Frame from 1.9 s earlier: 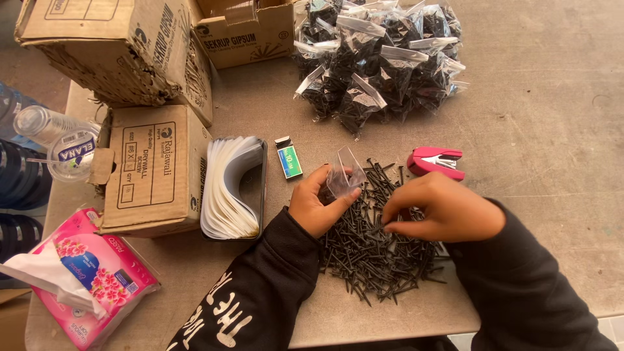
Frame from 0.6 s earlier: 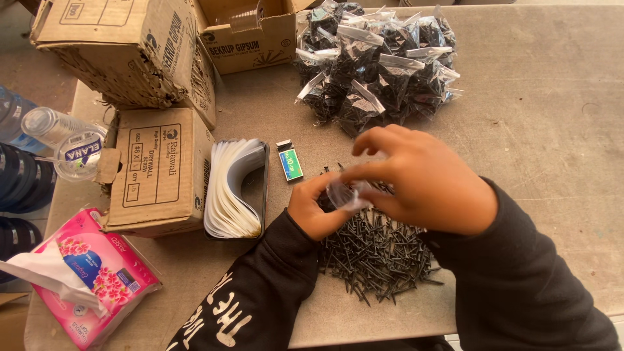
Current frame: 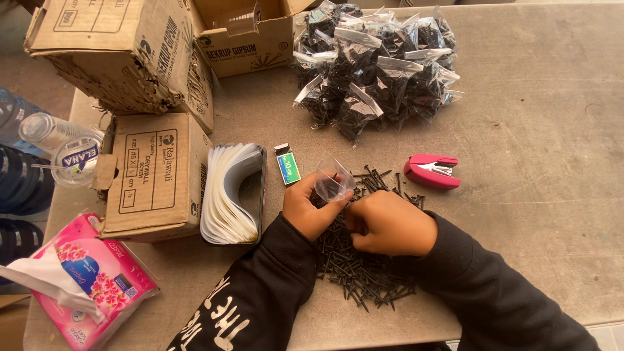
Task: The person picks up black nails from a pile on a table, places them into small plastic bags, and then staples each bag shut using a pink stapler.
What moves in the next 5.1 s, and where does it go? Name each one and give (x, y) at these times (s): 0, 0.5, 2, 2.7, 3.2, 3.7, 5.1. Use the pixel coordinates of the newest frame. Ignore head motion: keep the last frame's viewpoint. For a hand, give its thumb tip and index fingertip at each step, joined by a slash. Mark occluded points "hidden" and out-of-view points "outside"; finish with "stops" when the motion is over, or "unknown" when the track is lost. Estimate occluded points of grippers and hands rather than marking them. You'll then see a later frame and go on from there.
small clear plastic bag: (332, 186) (339, 191) (340, 184) (341, 186) (344, 194) (326, 175) (339, 188)
left hand: (352, 194)/(339, 180) (360, 196)/(348, 183) (350, 190)/(342, 180) (352, 192)/(343, 182) (359, 200)/(348, 187) (338, 184)/(330, 171) (354, 198)/(348, 186)
right hand: (351, 241)/(354, 231) (380, 187)/(372, 174) (363, 245)/(365, 234) (361, 242)/(363, 240) (367, 189)/(357, 181) (347, 218)/(349, 201) (391, 193)/(383, 192)

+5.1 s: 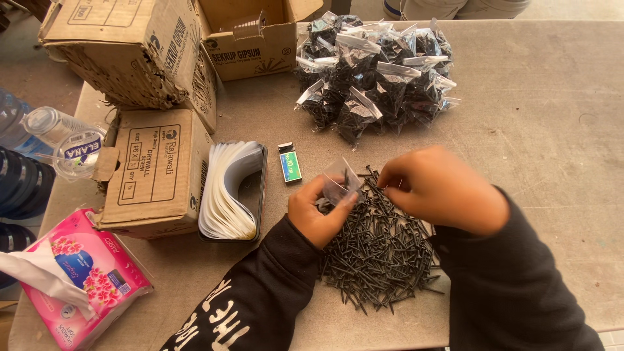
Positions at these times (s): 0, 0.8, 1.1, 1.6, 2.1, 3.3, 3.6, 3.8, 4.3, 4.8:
small clear plastic bag: (339, 187) (339, 189) (352, 199) (351, 205) (353, 204) (350, 201) (350, 208) (351, 202) (332, 179) (329, 178)
pinch of black nails: hidden (385, 212) (381, 200) (362, 194) (361, 194) (357, 192) hidden hidden hidden hidden
left hand: (355, 197)/(349, 185) (357, 198)/(347, 187) (365, 210)/(356, 194) (363, 213)/(358, 192) (369, 211)/(359, 193) (366, 207)/(357, 188) (363, 216)/(366, 199) (367, 212)/(363, 190) (352, 187)/(340, 173) (345, 183)/(336, 172)
right hand: (391, 192)/(383, 192) (390, 214)/(388, 213) (392, 208)/(386, 200) (364, 200)/(351, 188) (368, 200)/(353, 184) (364, 193)/(362, 182) (378, 205)/(379, 215) (362, 208)/(357, 192) (371, 208)/(367, 199) (368, 215)/(367, 201)

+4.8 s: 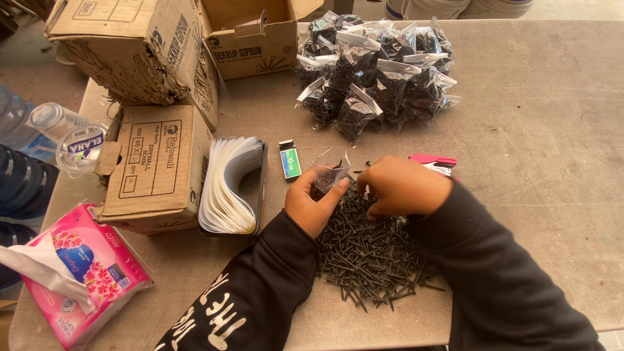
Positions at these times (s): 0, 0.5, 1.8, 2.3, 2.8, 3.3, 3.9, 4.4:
small clear plastic bag: (330, 175) (330, 176) (355, 189) (320, 170) (322, 168) (347, 188) (325, 171) (330, 174)
left hand: (346, 180)/(337, 170) (347, 180)/(338, 171) (361, 203)/(357, 180) (337, 175)/(333, 164) (338, 175)/(331, 163) (362, 200)/(354, 182) (343, 178)/(334, 167) (351, 181)/(339, 169)
right hand: (369, 212)/(368, 198) (365, 219)/(368, 212) (383, 180)/(368, 162) (355, 201)/(353, 200) (362, 207)/(355, 207) (359, 179)/(355, 164) (365, 202)/(363, 198) (388, 192)/(375, 192)

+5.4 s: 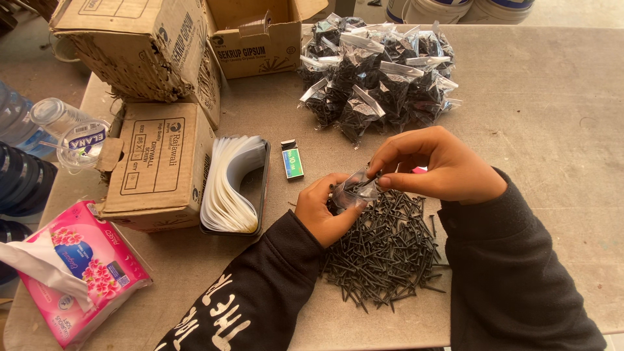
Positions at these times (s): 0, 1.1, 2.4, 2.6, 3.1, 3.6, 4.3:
small clear plastic bag: (352, 193) (362, 198) (347, 193) (348, 187) (333, 183) (342, 188) (346, 192)
left hand: (365, 199)/(356, 182) (371, 204)/(369, 184) (364, 195)/(358, 176) (361, 193)/(355, 174) (345, 177)/(345, 179) (362, 193)/(358, 184) (369, 200)/(356, 177)
right hand: (377, 182)/(370, 175) (388, 197)/(370, 187) (366, 181)/(361, 179) (372, 169)/(364, 167) (373, 201)/(369, 201) (390, 177)/(380, 170) (362, 178)/(358, 176)

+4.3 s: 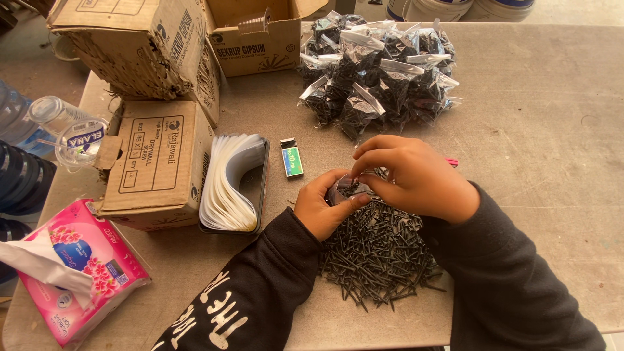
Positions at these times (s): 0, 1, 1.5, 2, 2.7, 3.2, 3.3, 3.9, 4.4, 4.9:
small clear plastic bag: (345, 191) (346, 173) (335, 162) (343, 164) (341, 169) (349, 182) (352, 177) (334, 168) (355, 181) (331, 172)
pinch of black nails: hidden hidden hidden hidden (372, 202) (360, 169) hidden hidden hidden hidden
left hand: (369, 199)/(355, 176) (363, 189)/(354, 184) (347, 176)/(351, 166) (353, 178)/(353, 177) (358, 184)/(348, 174) (367, 193)/(359, 178) (368, 187)/(360, 178) (351, 179)/(342, 170) (361, 195)/(357, 176) (351, 176)/(345, 171)
right hand: (362, 178)/(357, 175) (402, 159)/(397, 154) (367, 209)/(372, 204) (380, 202)/(378, 201) (381, 202)/(371, 201) (366, 169)/(363, 162) (383, 161)/(378, 154) (378, 210)/(374, 209) (384, 167)/(384, 161) (395, 170)/(390, 166)

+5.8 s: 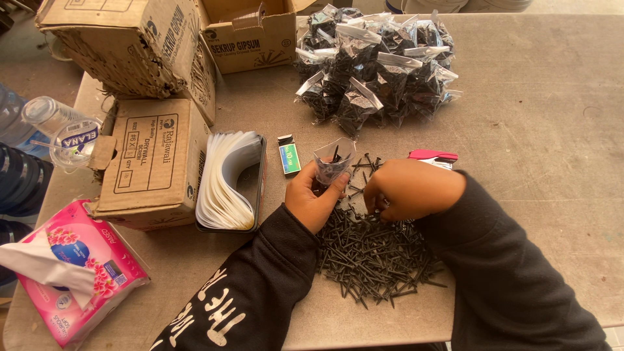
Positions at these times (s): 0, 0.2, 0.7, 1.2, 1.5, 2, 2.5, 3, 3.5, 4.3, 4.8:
small clear plastic bag: (332, 164) (334, 167) (352, 177) (354, 179) (324, 163) (304, 155) (351, 179) (318, 157) (325, 158) (352, 182) (331, 164)
pinch of black nails: hidden (378, 203) (377, 179) (368, 167) hidden hidden hidden hidden hidden hidden hidden
pinch of black nails: hidden hidden hidden hidden hidden hidden hidden hidden (367, 214) (367, 184) hidden
left hand: (345, 175)/(336, 162) (347, 177)/(338, 163) (361, 190)/(355, 170) (359, 194)/(356, 172) (339, 175)/(338, 160) (321, 161)/(317, 148) (358, 190)/(356, 168) (327, 162)/(330, 156) (335, 166)/(331, 148) (357, 194)/(355, 174) (338, 174)/(331, 156)
right hand: (381, 217)/(373, 213) (387, 206)/(377, 203) (395, 191)/(379, 176) (382, 174)/(376, 159) (388, 173)/(381, 167) (364, 213)/(364, 212) (371, 165)/(375, 157) (380, 214)/(373, 196) (370, 220)/(366, 215) (381, 186)/(382, 183) (373, 218)/(367, 218)

